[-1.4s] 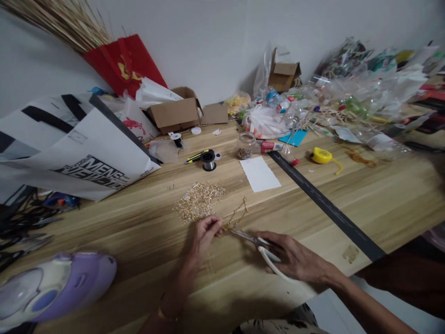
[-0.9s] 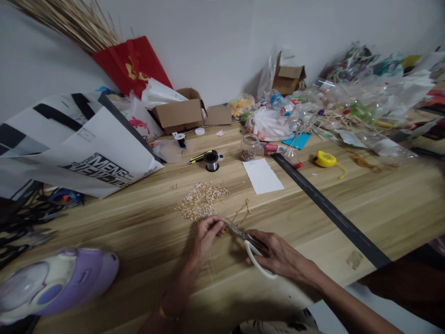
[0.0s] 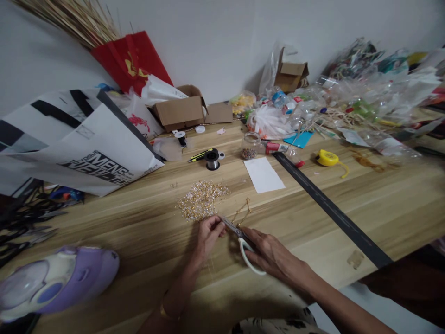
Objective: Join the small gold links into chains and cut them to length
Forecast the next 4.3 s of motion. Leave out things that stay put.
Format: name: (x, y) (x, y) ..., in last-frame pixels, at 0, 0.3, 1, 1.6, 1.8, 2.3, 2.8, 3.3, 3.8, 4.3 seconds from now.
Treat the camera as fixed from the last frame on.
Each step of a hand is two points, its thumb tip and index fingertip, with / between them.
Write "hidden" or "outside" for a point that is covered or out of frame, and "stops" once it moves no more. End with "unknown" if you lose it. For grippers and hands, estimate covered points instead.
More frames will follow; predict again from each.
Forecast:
white-handled scissors: (243, 238) (243, 239) (244, 240) (278, 225) (282, 226) (289, 238) stops
gold beaded chain: (238, 215) (238, 215) (239, 216) (236, 217) (237, 215) (236, 217) (237, 214) (238, 215) (235, 223) (228, 226)
left hand: (227, 224)/(227, 227) (227, 223)/(226, 228) (229, 224)/(227, 228) (225, 222)/(223, 220) (224, 222)/(221, 220) (224, 224)/(220, 222) (226, 226)/(221, 221) (227, 229)/(222, 223) (224, 242)/(228, 241) (207, 250)/(213, 252)
right hand: (246, 253)/(238, 235) (244, 252)/(237, 237) (246, 251)/(238, 241) (283, 232)/(273, 223) (290, 232)/(280, 223) (262, 224)/(250, 218) (229, 231)/(228, 232) (233, 234)/(231, 236) (248, 206)/(249, 208) (248, 208)/(247, 208)

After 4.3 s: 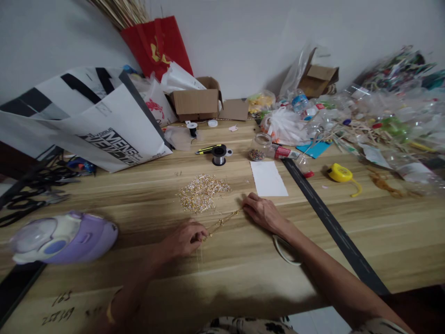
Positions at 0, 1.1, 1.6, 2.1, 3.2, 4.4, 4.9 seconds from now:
gold beaded chain: (222, 222) (215, 222) (217, 221) (230, 213) (233, 218) stops
left hand: (198, 240)/(204, 242) (191, 237)/(197, 237) (191, 239)/(195, 240) (226, 220)/(224, 223) (229, 220)/(228, 224) (231, 222)/(230, 225) (231, 224)/(231, 227)
right hand: (246, 208)/(245, 208) (244, 210)/(244, 211) (250, 208)/(251, 210) (265, 225)/(263, 223) (245, 212)/(245, 214) stops

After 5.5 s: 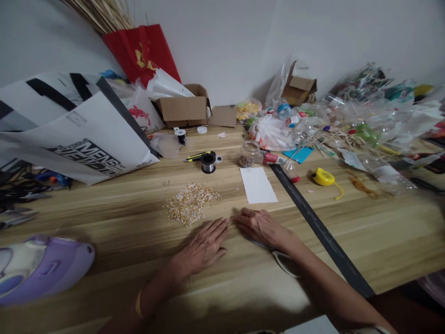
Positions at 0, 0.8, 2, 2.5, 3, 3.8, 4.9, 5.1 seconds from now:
gold beaded chain: (230, 225) (204, 235) stops
left hand: (227, 252)/(231, 230) (225, 253)/(229, 234) (226, 260)/(228, 249) unknown
right hand: (241, 226)/(239, 225) (244, 229)/(237, 226) (242, 218)/(240, 219) (242, 206)/(244, 211) (241, 208)/(242, 210) (216, 186)/(214, 186) (210, 189)/(211, 190) (210, 189)/(211, 190)

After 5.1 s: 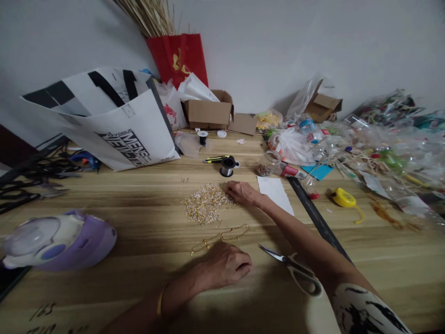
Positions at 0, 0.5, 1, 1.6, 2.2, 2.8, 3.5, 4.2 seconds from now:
left hand: (248, 268)/(244, 274) (249, 268)/(244, 274) (250, 255)/(247, 263) (247, 246)/(247, 253) (242, 225)/(247, 223) (240, 174)/(243, 163) (232, 169)/(232, 162) (256, 180)/(256, 176)
right hand: (229, 192)/(229, 193) (238, 192)/(237, 192) (258, 196)/(256, 196) (274, 207)/(270, 206) (278, 221)/(275, 221) (273, 225)/(270, 226) (289, 224)/(287, 226) (287, 226)/(285, 229)

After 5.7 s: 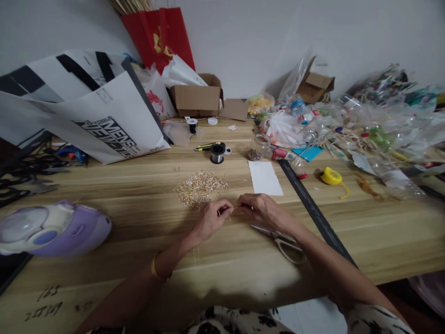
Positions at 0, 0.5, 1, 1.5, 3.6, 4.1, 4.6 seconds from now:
gold beaded chain: (229, 219) (229, 219) (229, 219) (229, 219) (216, 211) (215, 213) (212, 215)
left hand: (232, 210)/(233, 214) (233, 202)/(234, 206) (229, 209)/(232, 213) (225, 211)/(228, 214) (210, 240)/(215, 237) (199, 238)/(209, 234) (192, 235)/(203, 232)
right hand: (242, 208)/(240, 212) (238, 202)/(239, 203) (238, 208)/(235, 211) (235, 210)/(234, 212) (236, 207)/(237, 210) (236, 209)/(236, 212) (235, 211)/(236, 213)

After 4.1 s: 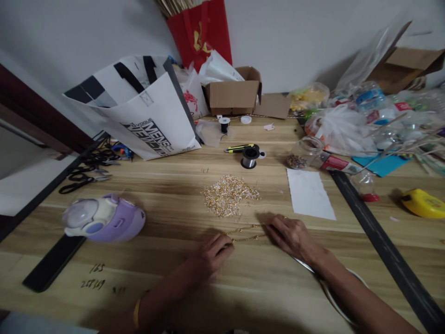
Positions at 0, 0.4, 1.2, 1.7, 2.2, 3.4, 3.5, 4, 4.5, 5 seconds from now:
gold beaded chain: (245, 234) (241, 234) (232, 237) (238, 236) (244, 238) stops
left hand: (224, 255)/(235, 252) (217, 248)/(228, 247) (203, 247)/(211, 244) (226, 230)/(230, 231) (237, 215)/(238, 217) (253, 222)/(253, 227) (253, 222)/(253, 227) (250, 222)/(249, 229) (253, 221)/(250, 228) (253, 218)/(255, 225)
right hand: (270, 229)/(269, 232) (268, 230)/(268, 232) (264, 238)/(258, 236) (265, 234)/(263, 235) (264, 213)/(262, 217) (257, 225)/(256, 225) (257, 225)/(256, 225) (261, 226)/(260, 231) (261, 223)/(260, 226) (262, 223)/(259, 225)

